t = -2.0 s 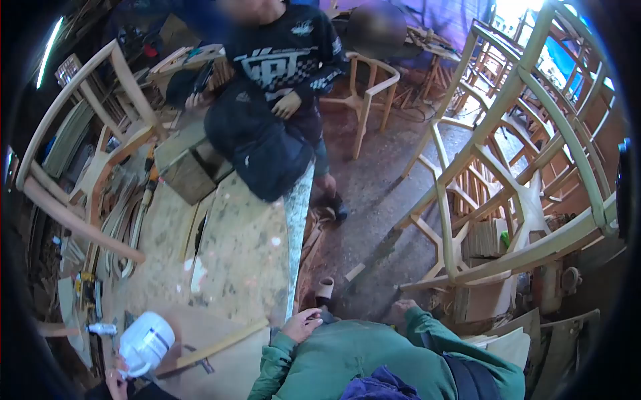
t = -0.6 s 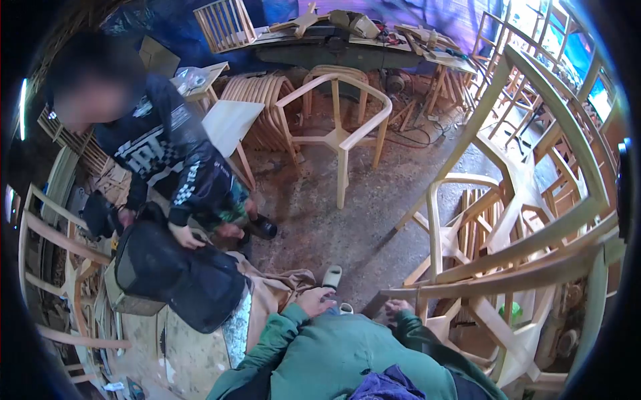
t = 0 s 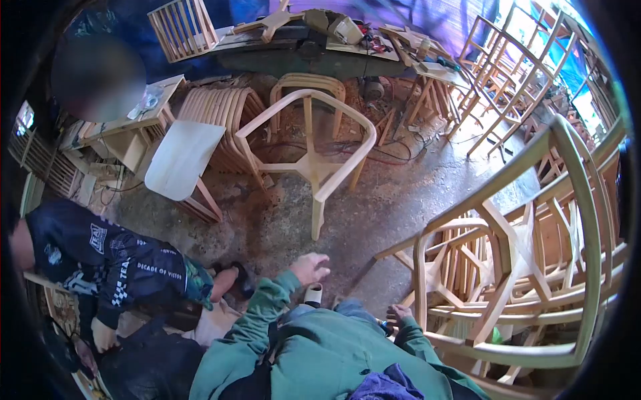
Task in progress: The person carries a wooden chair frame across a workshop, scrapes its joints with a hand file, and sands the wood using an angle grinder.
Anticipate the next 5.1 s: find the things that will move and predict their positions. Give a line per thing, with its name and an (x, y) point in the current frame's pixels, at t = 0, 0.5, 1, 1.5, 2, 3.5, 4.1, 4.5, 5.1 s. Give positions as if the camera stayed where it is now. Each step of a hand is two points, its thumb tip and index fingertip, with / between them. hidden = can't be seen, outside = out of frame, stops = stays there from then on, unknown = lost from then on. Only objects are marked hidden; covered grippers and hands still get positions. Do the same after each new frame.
wooden chair frame: (312, 164) (312, 164) (315, 157) (308, 167) (314, 156) (318, 146) stops
left hand: (328, 273)/(328, 259) (365, 202)/(359, 193) (374, 140)/(368, 142) (361, 139)/(363, 143) (364, 130)/(366, 134) (353, 15)/(340, 10) (346, 18)/(342, 18) (388, 27)/(386, 28) (409, 8)/(412, 6)
right hand: (391, 306)/(389, 307) (407, 244)/(398, 254) (422, 190)/(410, 198) (428, 162)/(421, 170) (421, 134)/(418, 141) (381, 15)/(372, 15) outside (395, 16)/(393, 17) (403, 3)/(396, 1)

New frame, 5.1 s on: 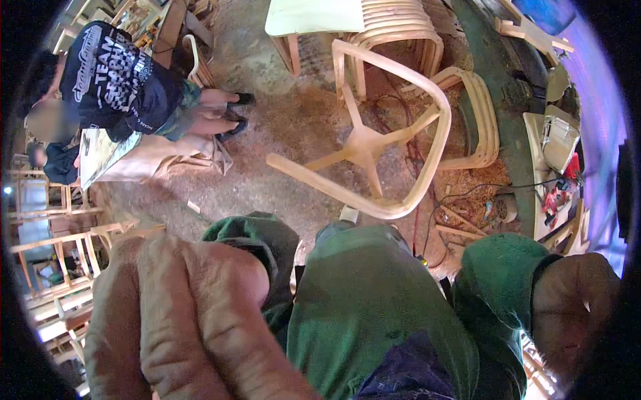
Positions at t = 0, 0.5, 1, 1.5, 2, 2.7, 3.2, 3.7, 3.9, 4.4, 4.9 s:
wooden chair frame: (365, 146) (365, 146) (361, 147) (361, 141) (368, 147) (377, 157) (385, 166) (385, 179) (386, 182) (385, 185) (381, 187)
hand file with black and yellow handle: hidden hidden hidden hidden hidden hidden (497, 241) (414, 258) stops
left hand: outside (290, 177)/(293, 179) (302, 156)/(304, 162) (287, 152)/(290, 149) (298, 173)/(298, 174) (313, 196)/(313, 197) (343, 206)/(333, 207) (362, 225)/(348, 222) (367, 230)/(350, 225) (375, 239)/(354, 232) (377, 239)/(354, 233)
right hand: (557, 372)/(577, 346) (409, 203)/(420, 190) (398, 212)/(418, 197) (381, 232)/(385, 222) (534, 228)/(535, 227) (552, 211)/(551, 214) (493, 260)/(487, 260) (422, 272)/(420, 263) (419, 272)/(418, 264) stops

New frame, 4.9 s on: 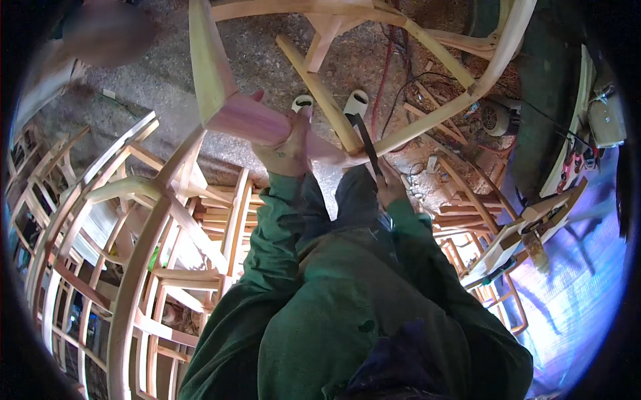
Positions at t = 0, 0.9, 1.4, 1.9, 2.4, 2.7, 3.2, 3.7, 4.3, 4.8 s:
wooden chair frame: (333, 16) (325, 24) outside outside outside outside outside outside outside outside
hand file with black and yellow handle: (370, 150) (387, 151) (377, 151) (384, 139) (364, 153) (362, 141) (363, 131) (497, 92) (492, 83) (482, 57)
left hand: (309, 114)/(263, 97) (329, 138)/(290, 117) (314, 121)/(269, 103) (268, 71)/(259, 74) (244, 55)/(202, 56) (237, 46)/(207, 52) (230, 40)/(206, 48) (212, 25)/(170, 41) (210, 20)/(187, 40) (180, 25)/(189, 39)
right hand: (377, 175)/(379, 159) (395, 156)/(389, 149) (381, 159)/(375, 152) (403, 160)/(398, 146) (393, 191)/(387, 170) (385, 173)/(380, 158) (394, 162)/(389, 140) (513, 135)/(513, 113) (516, 131)/(513, 102) (501, 91)/(499, 73)

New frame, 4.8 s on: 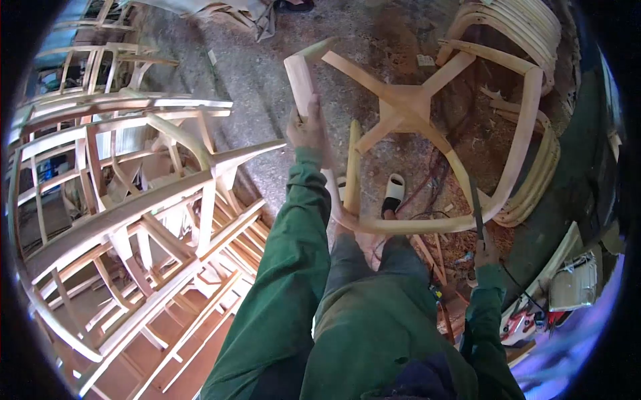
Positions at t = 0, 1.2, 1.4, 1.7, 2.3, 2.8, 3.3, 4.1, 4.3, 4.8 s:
wooden chair frame: (405, 107) (408, 107) (405, 106) (417, 109) (424, 124) (413, 125) (408, 127) (364, 133) (352, 136) (342, 135)
hand file with black and yellow handle: (478, 215) (344, 185) (369, 182) (367, 226) (480, 234) (476, 237) (457, 234) (439, 235) (436, 235) (441, 233)
left hand: (315, 98)/(311, 105) (317, 119)/(282, 109) (317, 124)/(283, 113) (329, 123)/(293, 112) (334, 124)/(315, 123) (331, 134)/(313, 130) (330, 126)/(309, 122) (323, 125)/(303, 119) stops
right hand: (478, 244)/(485, 231) (357, 188)/(352, 190) (386, 199)/(374, 197) (384, 231)/(379, 224) (481, 267)/(485, 253) (478, 266)/(482, 255) (460, 263)/(465, 254) (444, 261)/(446, 260) stops

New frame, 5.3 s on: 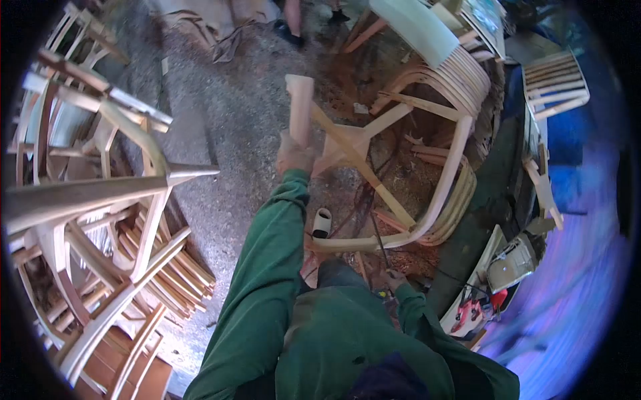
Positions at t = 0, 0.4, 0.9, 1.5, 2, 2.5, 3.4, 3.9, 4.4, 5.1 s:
wooden chair frame: (347, 146) (352, 146) (355, 146) (355, 148) (355, 156) (356, 158) (352, 146) (346, 149) (319, 149) (314, 150)
hand file with black and yellow handle: (381, 245) (386, 243) (389, 249) (441, 225) (489, 183) (471, 192) (394, 257) (357, 253) (307, 243) (286, 224)
left hand: (313, 144)/(292, 137) (314, 140)/(292, 135) (313, 139)/(293, 134) (313, 150)/(293, 142) (312, 176)/(298, 174) (317, 157)/(303, 156) (306, 92)/(298, 82) (283, 74)/(276, 61) (243, 86)/(240, 74) (239, 88)/(237, 82)
right hand: (381, 274)/(382, 275) (384, 276)/(390, 272) (385, 281)/(386, 281) (422, 250)/(423, 253) (463, 192)/(460, 192) (457, 195)/(453, 198) (411, 243)/(404, 242) (370, 236)/(363, 236) (318, 223)/(311, 227) (298, 204)/(292, 206)

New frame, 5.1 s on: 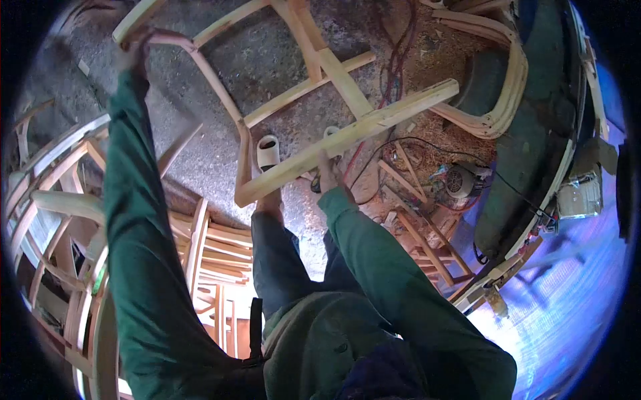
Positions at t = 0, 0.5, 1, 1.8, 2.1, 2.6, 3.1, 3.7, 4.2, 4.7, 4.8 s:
wooden chair frame: (312, 50) (310, 46) (294, 36) (291, 26) stops
hand file with black and yellow handle: (317, 184) (350, 179) (489, 264) (472, 311) (467, 309) hidden hidden hidden hidden hidden hidden
red angle grinder: (549, 224) (549, 224) (549, 224) (549, 224) (549, 224) (549, 224) (545, 214) (559, 250) (524, 230) (520, 215) (518, 201)
left hand: (150, 33)/(146, 26) (316, 165)/(324, 125) (278, 187)/(286, 151) (349, 235)/(353, 225) (370, 244)/(368, 233) (316, 249)/(309, 235) (301, 308)/(305, 309) (374, 277)/(367, 263) (520, 264)/(519, 234) (518, 235)/(516, 213) (522, 225)/(518, 203)
right hand: (325, 150)/(314, 150) (345, 168)/(339, 171) (467, 273)/(463, 273) (448, 332)/(451, 331) (452, 328)/(454, 328) (542, 259)/(539, 257) (549, 203)/(542, 200) (557, 249)/(557, 243) (506, 264)/(527, 241) (515, 251)/(502, 229) (510, 232)/(497, 210)

